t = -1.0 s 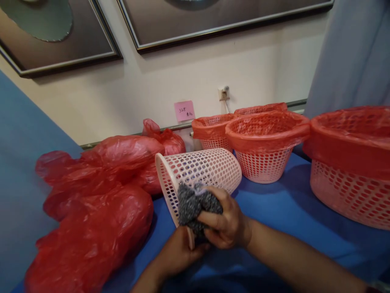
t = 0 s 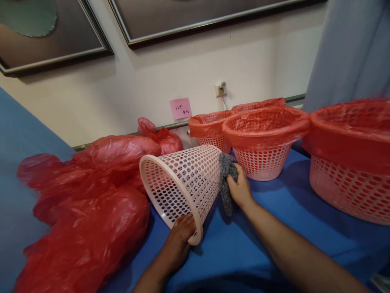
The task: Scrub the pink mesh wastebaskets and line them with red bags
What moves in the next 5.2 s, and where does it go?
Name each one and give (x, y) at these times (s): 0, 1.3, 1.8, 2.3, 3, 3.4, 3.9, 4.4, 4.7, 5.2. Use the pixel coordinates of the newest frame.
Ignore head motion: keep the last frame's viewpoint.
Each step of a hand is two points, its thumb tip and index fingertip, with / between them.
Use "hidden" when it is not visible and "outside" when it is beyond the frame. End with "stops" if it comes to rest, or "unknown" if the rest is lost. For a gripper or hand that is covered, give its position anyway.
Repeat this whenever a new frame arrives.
unlined pink mesh wastebasket: (182, 184) (191, 176) (190, 181) (192, 175) (189, 177) (184, 184) (192, 175) (186, 178) (188, 178) (177, 173)
gray scrubbing cloth: (227, 177) (204, 203) (232, 174) (205, 203) (203, 210) (231, 180) (201, 217) (213, 189) (223, 180) (205, 190)
left hand: (198, 232)/(208, 220) (203, 231)/(209, 220) (202, 219)/(205, 203) (204, 227)/(211, 216) (200, 219)/(206, 199) (209, 236)/(211, 212) (210, 231)/(210, 209) (205, 227)/(209, 209) (203, 221)/(210, 207) (201, 199)/(208, 187)
right hand: (228, 178)/(229, 166) (210, 223)/(199, 219) (233, 177)/(232, 165) (217, 216)/(206, 205) (214, 224)/(201, 218) (233, 178)/(233, 166) (213, 229)/(200, 222) (220, 203)/(215, 191) (226, 187)/(224, 174) (214, 210)/(204, 198)

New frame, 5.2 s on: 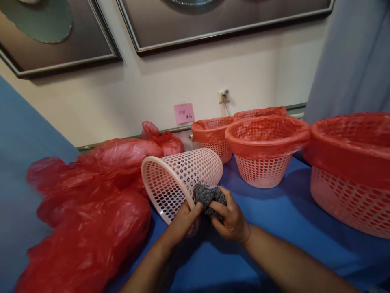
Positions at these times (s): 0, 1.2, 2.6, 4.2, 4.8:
unlined pink mesh wastebasket: (182, 180) (196, 176) (192, 175) (184, 192) (183, 191)
gray scrubbing cloth: (208, 198) (207, 196) (206, 203) (224, 187) (228, 187)
left hand: (205, 207)/(211, 195) (200, 234)/(209, 214) (195, 202)/(202, 190) (207, 243)/(207, 212) (202, 241)/(210, 221)
right hand: (216, 218)/(208, 206) (218, 208)/(208, 195) (217, 217)/(207, 204) (228, 192)/(226, 179) (230, 185)/(229, 173)

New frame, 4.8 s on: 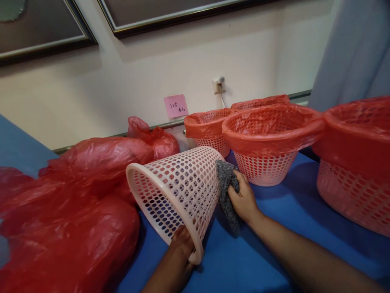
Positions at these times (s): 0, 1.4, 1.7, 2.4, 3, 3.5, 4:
unlined pink mesh wastebasket: (175, 195) (179, 186) (177, 181) (188, 184) (181, 184) (182, 191) (181, 190)
gray scrubbing cloth: (227, 189) (217, 195) (206, 211) (205, 233) (203, 225) (233, 186) (216, 196)
left hand: (199, 250)/(207, 227) (207, 261)/(205, 219) (194, 219)/(197, 194) (207, 250)/(216, 230) (206, 259)/(202, 221) (204, 242)/(204, 214) (205, 245)/(209, 221)
right hand: (229, 186)/(228, 172) (224, 202)/(219, 184) (217, 229)/(205, 215) (218, 249)/(204, 239) (215, 239)/(200, 230) (235, 176)/(235, 166) (224, 204)/(217, 187)

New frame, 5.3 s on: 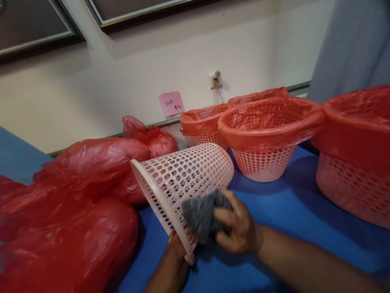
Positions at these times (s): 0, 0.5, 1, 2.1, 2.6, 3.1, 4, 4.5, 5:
unlined pink mesh wastebasket: (181, 186) (176, 184) (179, 180) (175, 191) (175, 193) (175, 188) (174, 197) (178, 193) (183, 186)
gray scrubbing cloth: (204, 216) (204, 201) (202, 206) (211, 189) (228, 181) (196, 231) (199, 190) (250, 207) (259, 246)
left hand: (198, 242)/(204, 222) (195, 248)/(198, 218) (193, 220)/(196, 197) (206, 268)/(205, 220) (205, 252)/(207, 218) (206, 277)/(207, 230) (193, 253)/(198, 234) unknown
right hand: (218, 229)/(207, 210) (213, 214)/(209, 192) (215, 212)/(204, 198) (221, 205)/(206, 197) (230, 180)/(227, 167) (210, 266)/(195, 259) (212, 202)/(199, 187) (249, 195)/(243, 181) (253, 226)/(241, 212)

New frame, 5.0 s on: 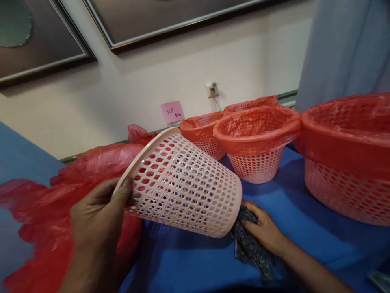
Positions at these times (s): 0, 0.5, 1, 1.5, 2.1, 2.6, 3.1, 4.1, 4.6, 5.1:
unlined pink mesh wastebasket: (182, 186) (193, 174) (194, 176) (190, 179) (198, 174) (195, 173) (190, 177) (184, 173) (183, 171) (182, 170)
gray scrubbing cloth: (249, 239) (238, 244) (218, 251) (230, 247) (244, 247) (238, 211) (237, 215) (233, 217) (225, 203) (229, 197)
left hand: (133, 177)/(133, 180) (160, 145)/(160, 134) (157, 155)/(157, 148) (150, 166)/(143, 158) (198, 176)/(198, 160) (196, 179)/(196, 164) (193, 183)/(192, 168) (192, 186)/(187, 171) (191, 188)/(186, 173) (191, 191)/(187, 176)
right hand: (245, 222)/(234, 210) (238, 238)/(225, 225) (219, 248)/(204, 235) (236, 245)/(215, 225) (250, 240)/(232, 219) (240, 205)/(238, 191) (239, 205)/(236, 198) (233, 209)/(227, 204) (230, 205)/(222, 196) (230, 191)/(230, 180)

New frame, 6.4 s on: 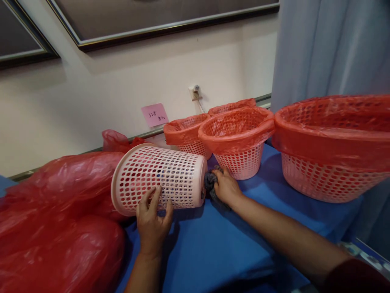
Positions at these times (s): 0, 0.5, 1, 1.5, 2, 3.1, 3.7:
gray scrubbing cloth: (213, 187) (206, 202) (215, 187) (211, 199) (208, 195) (201, 210) (192, 204)
left hand: (169, 199)/(162, 187) (161, 175)/(155, 165) (178, 162)/(178, 161) (178, 162)/(181, 161) stops
right hand: (217, 185)/(212, 174) (209, 198)/(200, 189) (219, 181)/(221, 169) (215, 192)/(209, 182) (212, 187)/(210, 179) (207, 205)/(201, 203) (196, 206)/(189, 199)

